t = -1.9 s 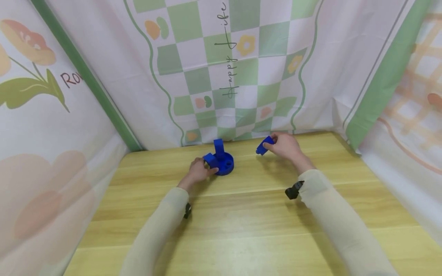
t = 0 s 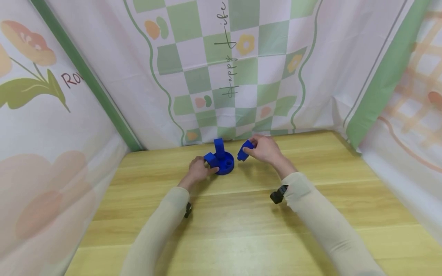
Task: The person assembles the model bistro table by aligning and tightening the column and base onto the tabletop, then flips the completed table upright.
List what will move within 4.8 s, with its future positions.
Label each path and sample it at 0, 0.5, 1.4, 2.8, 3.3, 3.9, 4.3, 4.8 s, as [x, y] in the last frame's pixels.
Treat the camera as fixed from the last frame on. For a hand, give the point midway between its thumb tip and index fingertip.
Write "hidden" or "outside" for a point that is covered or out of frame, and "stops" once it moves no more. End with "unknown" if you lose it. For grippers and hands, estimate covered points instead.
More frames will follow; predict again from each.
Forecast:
blue table leg: [245, 150] [239, 151] [232, 154] [231, 156] [229, 159] [226, 158] [225, 157] [227, 155]
right hand: [255, 146] [249, 147] [240, 150] [240, 154] [239, 159] [234, 155] [234, 154] [233, 150]

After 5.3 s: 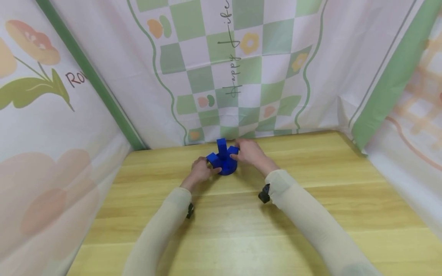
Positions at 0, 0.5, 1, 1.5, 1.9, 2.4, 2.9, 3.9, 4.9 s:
blue round tabletop with two legs: [227, 164] [227, 164] [226, 164] [226, 163] [226, 164] [226, 164] [225, 164] [224, 161] [224, 155]
blue table leg: [233, 155] [234, 156] [234, 157] [234, 157] [234, 157] [234, 158] [234, 158] [234, 152] [234, 143]
right hand: [242, 152] [241, 152] [242, 154] [243, 156] [243, 156] [247, 161] [246, 168] [245, 163] [244, 152]

